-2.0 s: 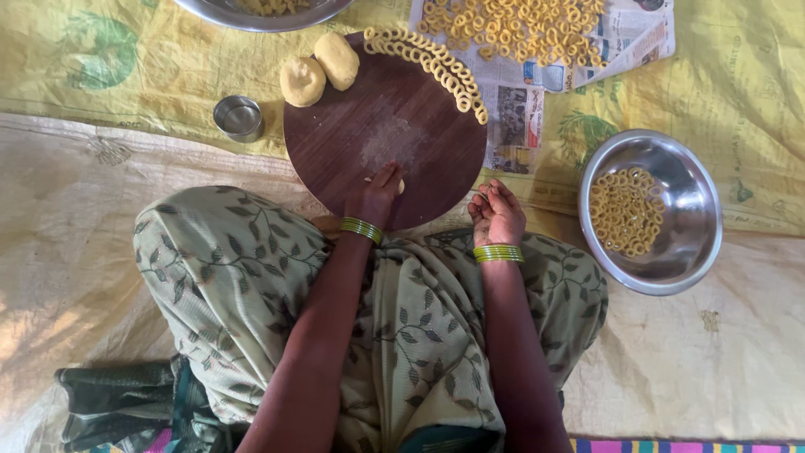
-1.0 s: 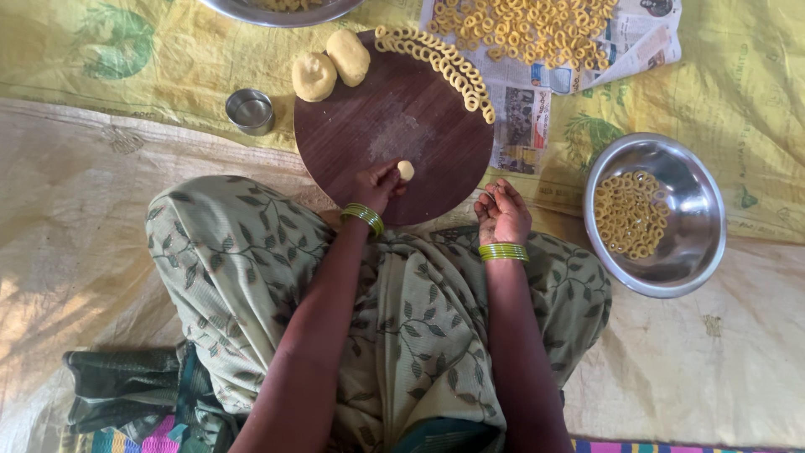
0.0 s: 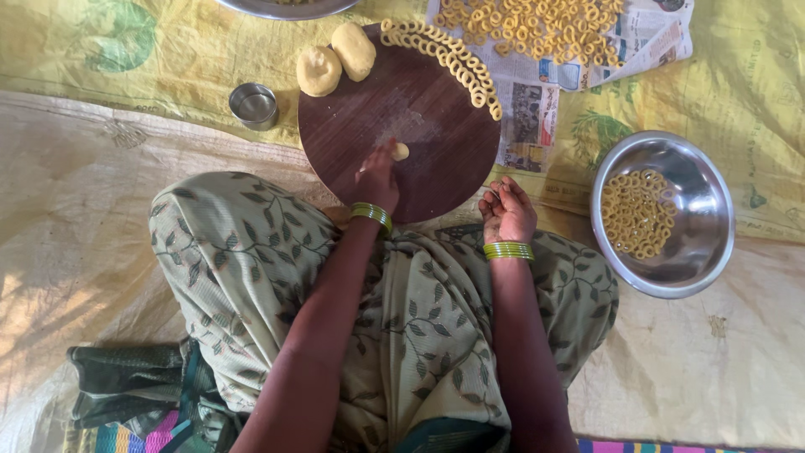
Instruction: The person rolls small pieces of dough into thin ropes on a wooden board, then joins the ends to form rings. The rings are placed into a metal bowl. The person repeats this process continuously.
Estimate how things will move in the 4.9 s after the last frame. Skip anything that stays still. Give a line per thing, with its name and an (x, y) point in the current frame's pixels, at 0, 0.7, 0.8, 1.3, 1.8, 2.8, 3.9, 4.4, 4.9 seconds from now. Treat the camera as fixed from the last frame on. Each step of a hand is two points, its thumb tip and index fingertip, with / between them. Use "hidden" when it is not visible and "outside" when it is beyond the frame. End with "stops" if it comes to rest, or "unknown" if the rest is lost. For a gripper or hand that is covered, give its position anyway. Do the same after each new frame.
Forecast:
small piece of yellow dough: (400, 151) (416, 155) (416, 155) (416, 155) hidden hidden hidden hidden hidden
left hand: (388, 179)/(391, 140) (431, 176)/(411, 132) (439, 187)/(421, 139) (408, 141)/(403, 117) (442, 180)/(424, 136) (426, 188)/(418, 146) (404, 184)/(423, 166) (402, 185)/(417, 163) (406, 185)/(409, 155)

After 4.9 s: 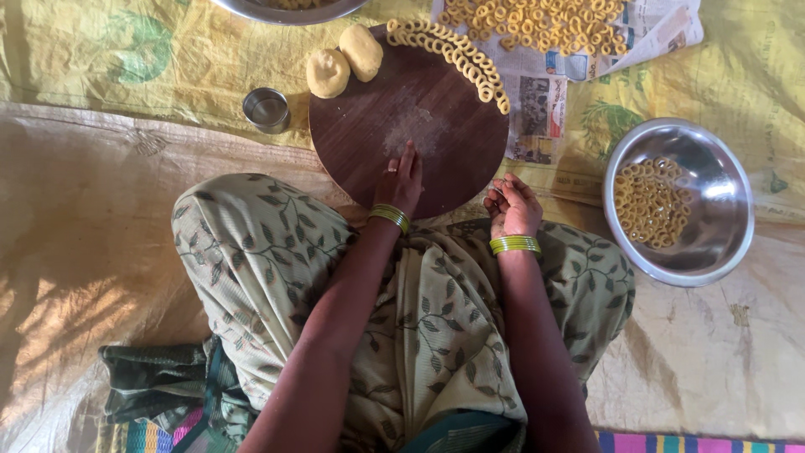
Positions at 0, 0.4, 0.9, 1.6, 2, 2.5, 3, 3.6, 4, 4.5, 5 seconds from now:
small piece of yellow dough: hidden hidden (391, 165) (414, 164) (407, 161) (399, 158) (402, 152) (407, 143) hidden hidden hidden
left hand: (415, 181)/(416, 151) (414, 167)/(418, 148) (375, 141)/(395, 155) (408, 154)/(415, 158) (407, 151)/(410, 158) (386, 145)/(399, 145) (386, 140)/(391, 170) (357, 137)/(375, 129) (438, 113)/(405, 75) (435, 119)/(417, 68) (450, 200)/(427, 161)
right hand: (507, 182)/(510, 176) (506, 185)/(509, 178) (503, 185)/(507, 179) (504, 186)/(507, 179) (505, 186)/(508, 179) (504, 186)/(506, 180) (504, 186)/(507, 179) (501, 185)/(503, 177) (495, 186)/(494, 176) (497, 174)/(498, 170) (494, 177)/(494, 168)

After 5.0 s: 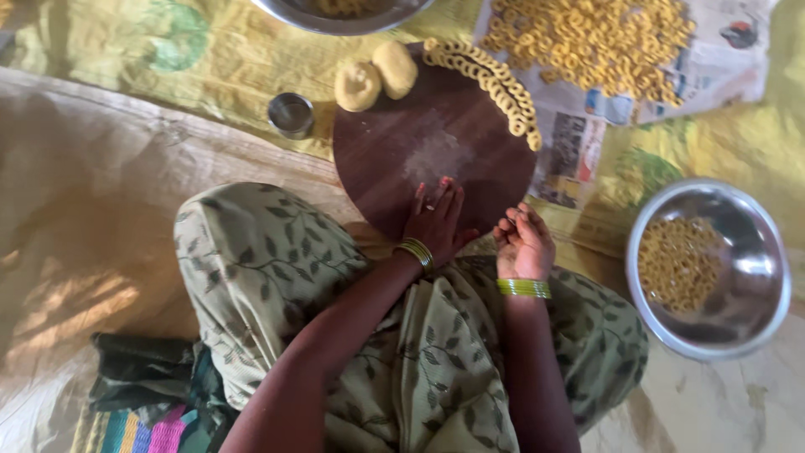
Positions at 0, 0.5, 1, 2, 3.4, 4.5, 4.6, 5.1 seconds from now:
small piece of yellow dough: hidden (457, 178) hidden hidden hidden (444, 199) (442, 211) hidden
left hand: (475, 234)/(457, 190) (522, 189)/(515, 146) (463, 150)/(447, 100) (489, 153)/(478, 113) (480, 197)/(470, 154) (459, 214)/(443, 163) (448, 245)/(437, 191) (477, 191)/(465, 148)
right hand: (525, 217)/(527, 207) (527, 222)/(528, 211) (529, 217)/(529, 210) (519, 221)/(519, 212) (511, 220)/(509, 212) (504, 219)/(501, 213) (501, 220)/(498, 213) (497, 219)/(494, 213)

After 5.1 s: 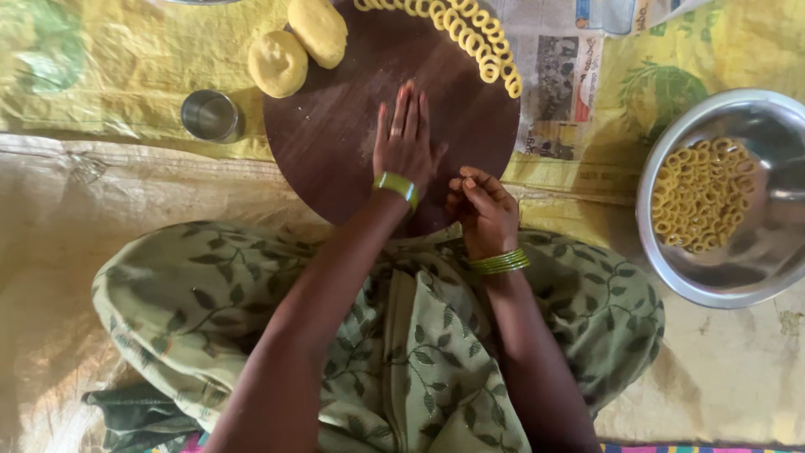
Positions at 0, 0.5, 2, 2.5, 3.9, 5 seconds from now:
small piece of yellow dough: hidden hidden (432, 125) (430, 131) (422, 176) (392, 179)
right hand: (469, 182)/(466, 173) (467, 181)/(463, 174) (467, 184)/(464, 173) (467, 180)/(463, 172) (480, 177)/(477, 168) (422, 192)/(427, 169)

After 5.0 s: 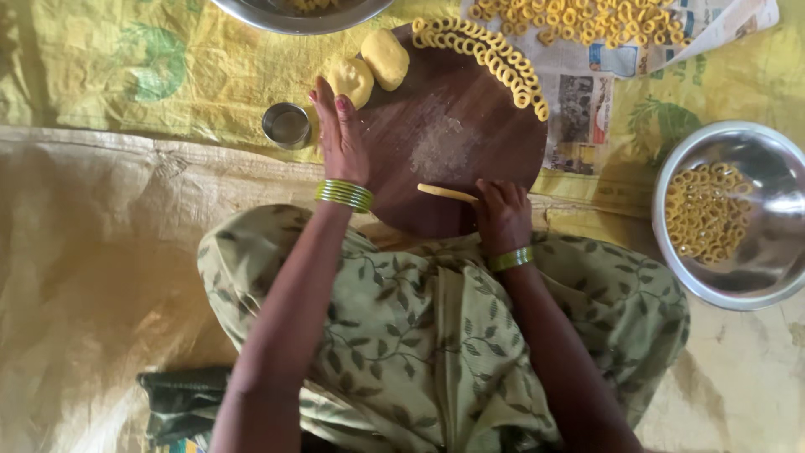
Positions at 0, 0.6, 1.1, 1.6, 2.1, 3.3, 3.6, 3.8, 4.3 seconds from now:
small piece of yellow dough: (449, 193) (440, 164) (436, 161) (441, 180) (446, 186) (444, 159) (446, 185) (434, 152) (447, 177)
left hand: (342, 99)/(317, 72) (312, 87)/(315, 65) (311, 102)/(331, 82) (319, 106)/(346, 85) (295, 97)/(335, 77) (284, 99)/(331, 86) (297, 100)/(344, 88) (298, 98)/(339, 91) (306, 104)/(353, 89)
right hand: (476, 204)/(481, 183) (425, 179)/(444, 126) (418, 173)/(437, 123) (405, 214)/(421, 164) (402, 230)/(409, 179) (404, 184)/(419, 132) (397, 226)/(405, 175) (402, 170)/(420, 119) (399, 218)/(405, 167)

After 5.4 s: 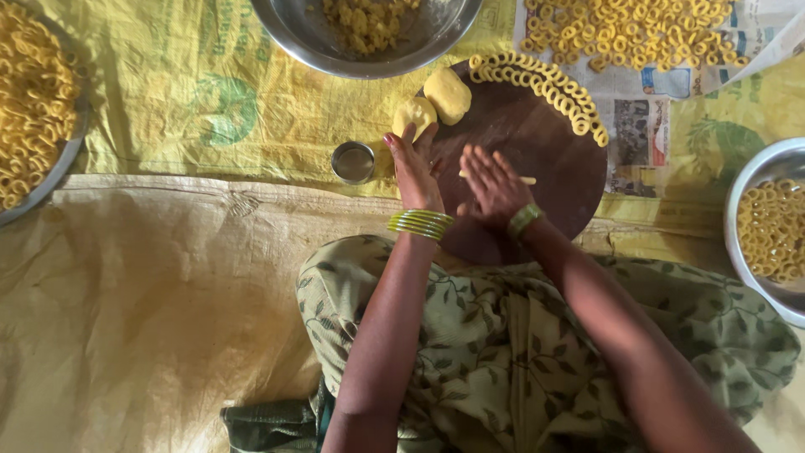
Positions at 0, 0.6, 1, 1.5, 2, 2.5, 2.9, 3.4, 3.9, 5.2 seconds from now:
small piece of yellow dough: (497, 177) (486, 207) (499, 182) (495, 176) (492, 198) (512, 168) (489, 203) (503, 180) (519, 169) (530, 167)
right hand: (459, 206)/(467, 157) (481, 258)/(485, 202) (482, 202)/(501, 150) (482, 198)/(494, 146) (460, 250)/(466, 200) (458, 209)/(470, 157) (476, 265)/(483, 214) (485, 220)/(512, 168) (499, 183)/(532, 137) (513, 181)/(548, 132)

